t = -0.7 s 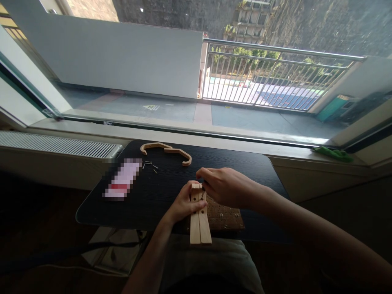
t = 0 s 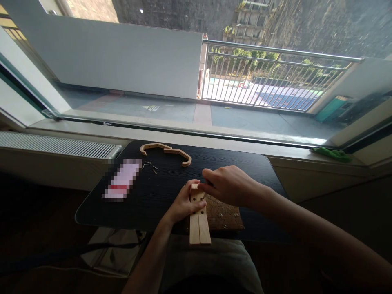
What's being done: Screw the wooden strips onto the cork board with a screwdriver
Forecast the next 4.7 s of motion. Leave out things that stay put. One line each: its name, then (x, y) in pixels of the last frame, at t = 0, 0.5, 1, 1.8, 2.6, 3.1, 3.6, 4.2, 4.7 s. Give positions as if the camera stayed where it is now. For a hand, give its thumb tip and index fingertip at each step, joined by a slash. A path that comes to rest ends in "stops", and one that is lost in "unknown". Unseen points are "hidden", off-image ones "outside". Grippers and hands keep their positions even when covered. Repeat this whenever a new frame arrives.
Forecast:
right hand: (199, 185)/(210, 184) (207, 187)/(209, 185) (208, 190)/(206, 186) (207, 189)/(206, 187) (201, 187)/(209, 187) (203, 186)/(202, 185) (202, 187)/(211, 193) (202, 189)/(203, 188) (203, 190)/(205, 189)

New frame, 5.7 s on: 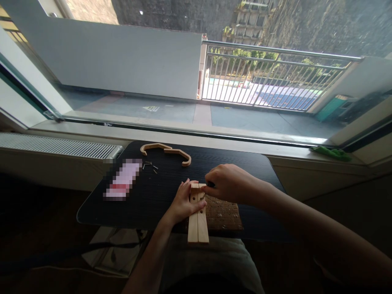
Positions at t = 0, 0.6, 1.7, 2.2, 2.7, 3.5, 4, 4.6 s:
right hand: (202, 189)/(214, 193) (207, 189)/(208, 186) (200, 179)/(206, 176) (204, 188)/(205, 186) (199, 186)/(208, 185) (200, 187)/(201, 186) (198, 183)/(208, 182) (205, 187)/(198, 183)

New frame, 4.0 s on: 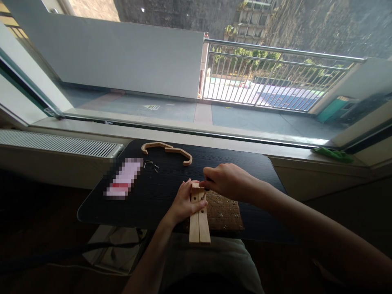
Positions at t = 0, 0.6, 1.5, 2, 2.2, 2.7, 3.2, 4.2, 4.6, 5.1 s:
right hand: (200, 183)/(209, 182) (207, 187)/(199, 183) (204, 181)/(211, 181) (202, 188)/(203, 188) (204, 190)/(201, 191) (199, 185)/(204, 185) (200, 187)/(199, 186) (199, 189)/(209, 186) (205, 187)/(204, 186) (203, 187)/(204, 187)

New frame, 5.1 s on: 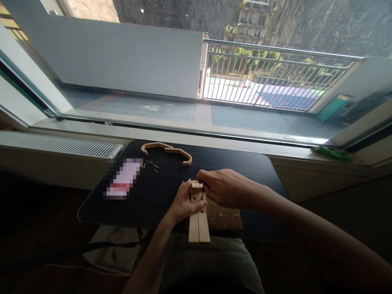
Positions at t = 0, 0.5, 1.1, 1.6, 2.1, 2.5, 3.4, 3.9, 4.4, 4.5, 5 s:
black-handled screwdriver: (203, 188) (205, 185) (203, 182) (211, 186) (208, 188) (211, 186) (210, 187) (209, 187) (209, 188) (209, 187) (211, 183)
right hand: (202, 187)/(203, 187) (196, 183)/(207, 182) (203, 183)/(202, 182) (206, 181)/(215, 182) (206, 186)/(206, 185) (204, 185)/(216, 185) (206, 182)/(214, 182) (210, 185)/(211, 183) (214, 191)/(210, 188) (214, 187)/(211, 186) (208, 182)/(214, 178)

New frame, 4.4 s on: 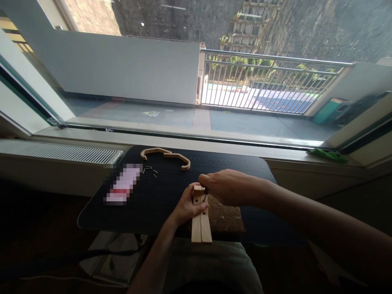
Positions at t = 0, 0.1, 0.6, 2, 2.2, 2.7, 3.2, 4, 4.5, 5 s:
left hand: (207, 205)/(202, 187) (207, 205)/(201, 187) (207, 205)/(201, 187) (207, 204)/(202, 187) (207, 204)/(202, 188) (207, 204)/(201, 190) (207, 204)/(201, 190) (200, 203)/(200, 203) (205, 202)/(205, 202) (203, 201)/(205, 203)
right hand: (211, 194)/(207, 191) (211, 191)/(209, 189) (206, 186)/(212, 182) (202, 184)/(213, 181) (202, 182)/(210, 178) (208, 192)/(209, 190) (205, 190)/(208, 187) (201, 188)/(209, 186) (200, 187)/(210, 186) (205, 189)/(204, 187)

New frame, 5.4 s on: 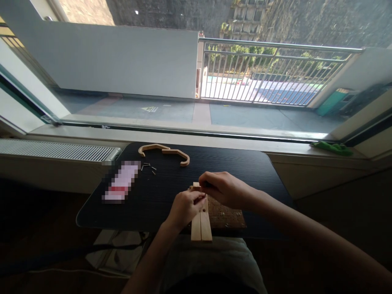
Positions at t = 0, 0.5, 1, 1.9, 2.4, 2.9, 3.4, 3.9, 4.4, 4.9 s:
right hand: (201, 189)/(201, 190) (201, 188)/(205, 186) (204, 187)/(201, 183) (204, 188)/(205, 184) (206, 189)/(199, 182) (203, 188)/(201, 184) (203, 188)/(205, 183) (202, 188)/(204, 182) (209, 187)/(196, 175) (204, 186)/(195, 183)

